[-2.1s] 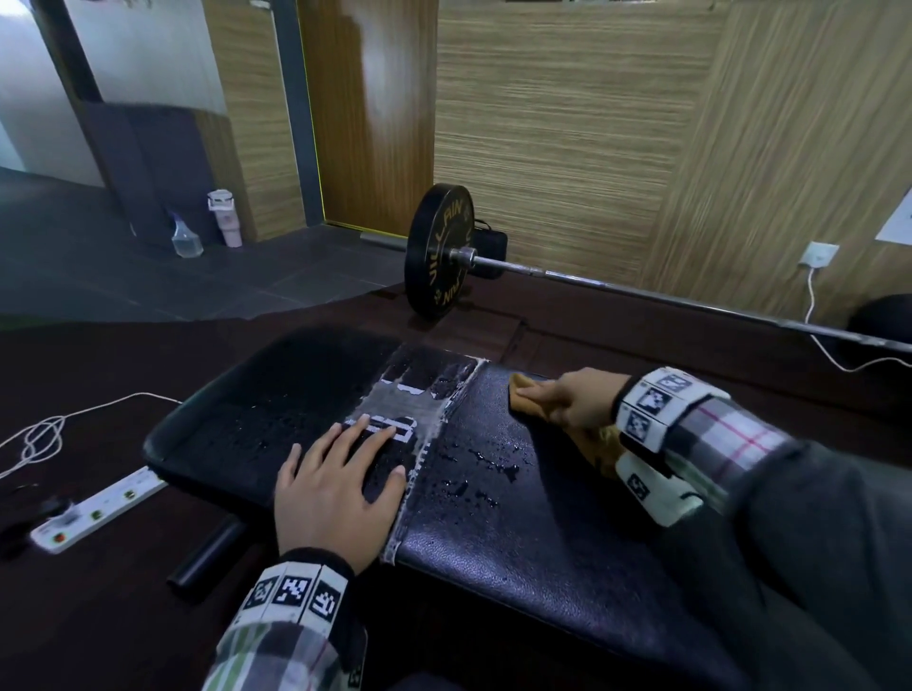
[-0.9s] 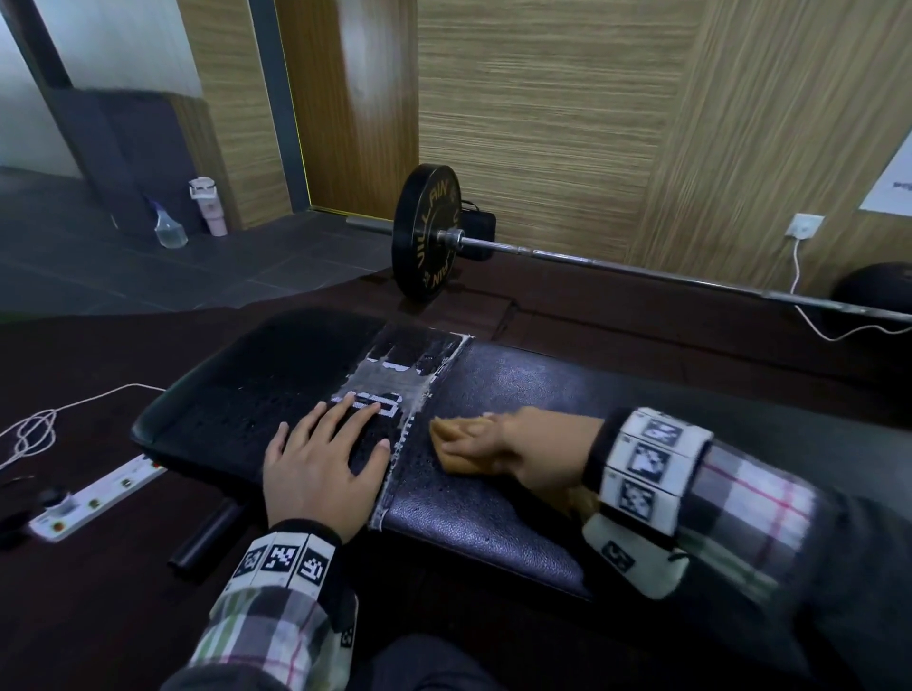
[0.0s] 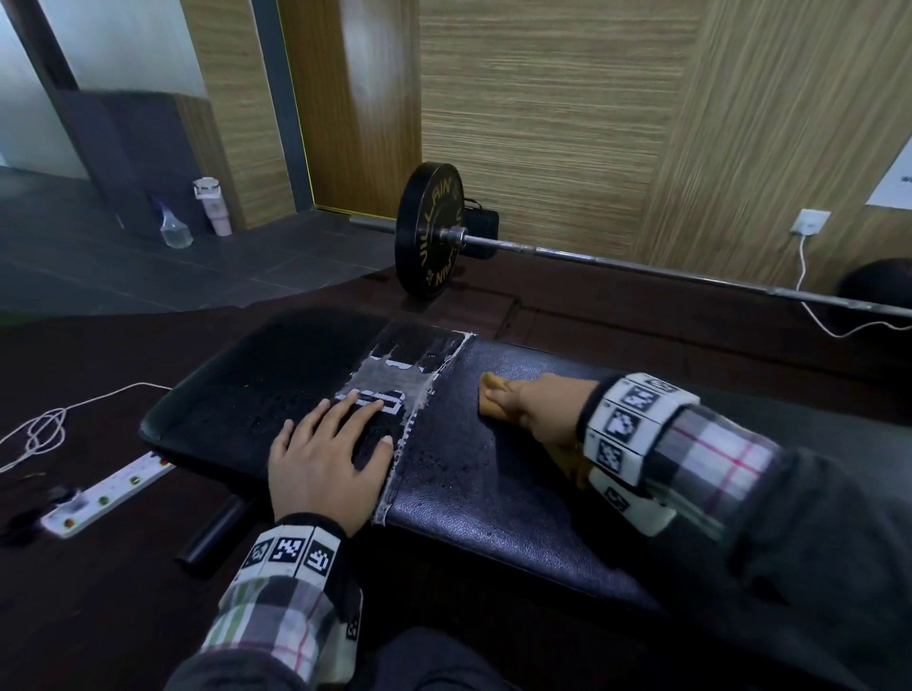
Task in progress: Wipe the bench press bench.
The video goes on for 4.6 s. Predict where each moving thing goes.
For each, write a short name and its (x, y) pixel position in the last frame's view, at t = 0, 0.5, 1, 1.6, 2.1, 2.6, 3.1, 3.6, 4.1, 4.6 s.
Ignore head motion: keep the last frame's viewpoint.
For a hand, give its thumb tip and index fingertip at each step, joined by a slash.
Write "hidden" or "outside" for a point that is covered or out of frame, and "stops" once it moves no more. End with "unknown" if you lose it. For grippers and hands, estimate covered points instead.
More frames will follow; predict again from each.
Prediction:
mustard-yellow cloth: (507, 405) (518, 460) (399, 464) (414, 466) (452, 465) (399, 349) (390, 342) (420, 333) (400, 331) (385, 345)
left hand: (386, 440)/(380, 410) (384, 444)/(380, 402) (323, 428)/(324, 393) (319, 427)/(320, 391) (300, 415)/(297, 382) (258, 394)/(249, 367) (260, 390)/(240, 375) (264, 373)/(228, 366) (265, 371)/(229, 369) (269, 385)/(235, 386)
right hand: (521, 421)/(479, 387) (536, 470)/(482, 441) (431, 497)/(375, 458) (442, 502)/(389, 467) (480, 473)/(421, 462) (410, 360)/(389, 337) (382, 347)/(384, 352) (431, 349)/(408, 327) (414, 351)/(384, 329) (397, 366)/(362, 344)

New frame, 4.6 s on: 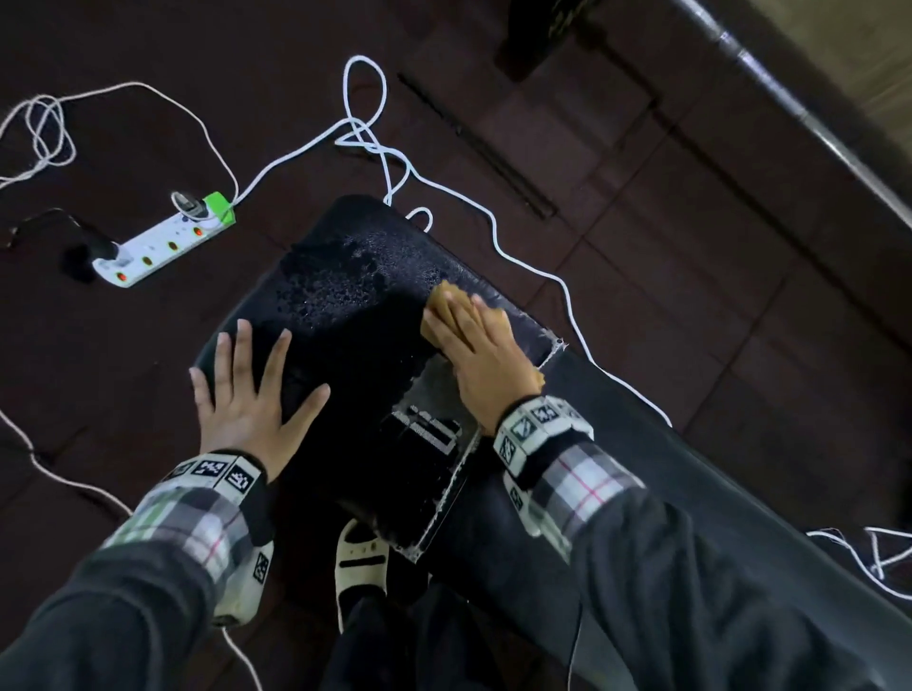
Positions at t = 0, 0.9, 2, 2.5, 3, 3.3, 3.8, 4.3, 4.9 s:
mustard-yellow cloth: (459, 325) (443, 370) (485, 409) (477, 462) (377, 454) (456, 486) (400, 464) (381, 403) (374, 441)
left hand: (324, 388)/(283, 334) (327, 387)/(280, 332) (315, 384)/(299, 305) (319, 378)/(297, 303) (298, 357)/(309, 297) (294, 355)/(314, 288) (297, 351)/(315, 293) (300, 353)/(318, 295) (394, 464)/(397, 401)
right hand: (464, 364)/(431, 312) (436, 413)/(402, 354) (455, 440)/(465, 373) (445, 493)/(455, 430) (333, 497)/(364, 430) (402, 503)/(458, 453) (360, 510)/(394, 443) (340, 413)/(365, 368) (477, 503)/(516, 483)

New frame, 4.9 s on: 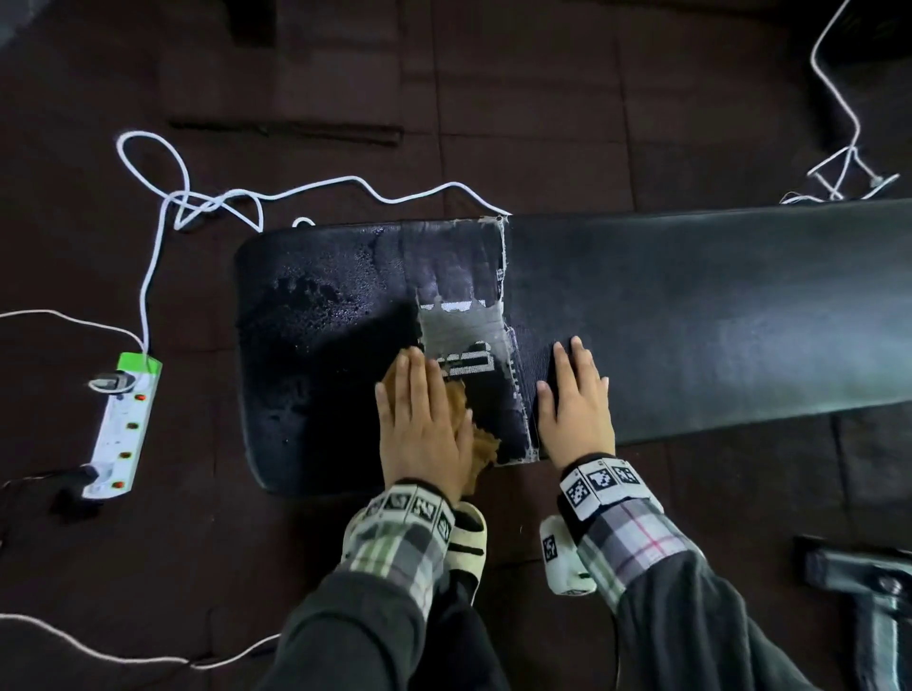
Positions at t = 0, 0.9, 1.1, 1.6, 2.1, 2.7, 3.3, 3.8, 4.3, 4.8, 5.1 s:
mustard-yellow cloth: (435, 409) (400, 434) (393, 410) (408, 414) (364, 407) (416, 337) (407, 298) (342, 279) (378, 288) (389, 256) (373, 294)
left hand: (464, 410)/(424, 367) (433, 434)/(394, 393) (412, 392)/(376, 348) (439, 412)/(407, 365) (415, 421)/(354, 385) (440, 359)/(415, 315) (429, 321)/(405, 275) (365, 295)/(330, 255) (392, 314)/(375, 267) (414, 274)/(390, 222) (395, 313)/(373, 270)

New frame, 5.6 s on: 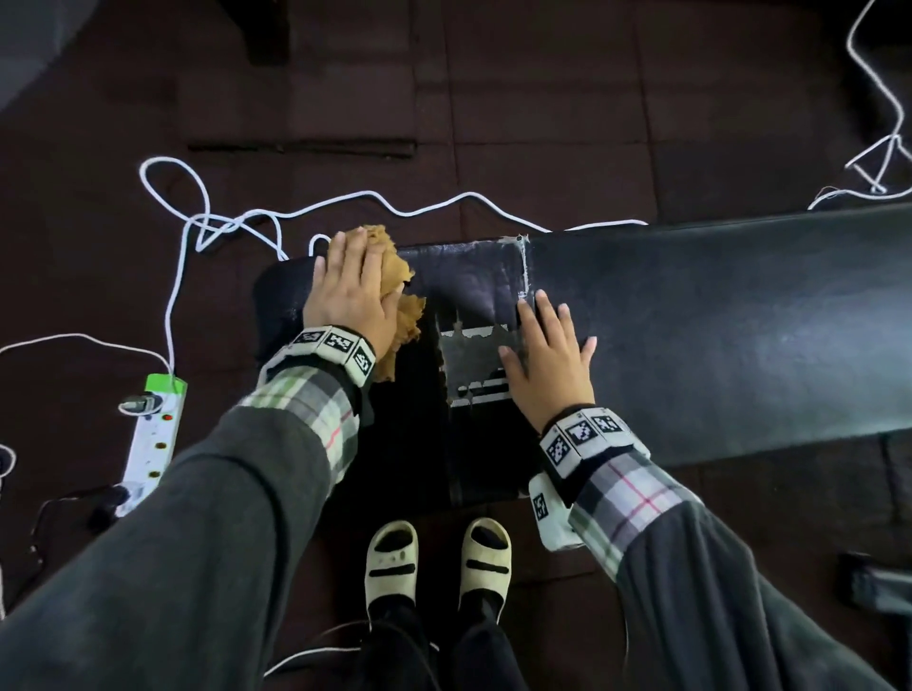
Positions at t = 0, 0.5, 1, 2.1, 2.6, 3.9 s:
mustard-yellow cloth: (379, 292) (328, 326) (295, 328) (315, 360) (350, 423) (351, 463)
left hand: (392, 288)/(371, 245) (354, 350)/(333, 307) (314, 345)/(286, 303) (339, 376)/(308, 339) (373, 443)/(352, 393) (381, 481)/(343, 440)

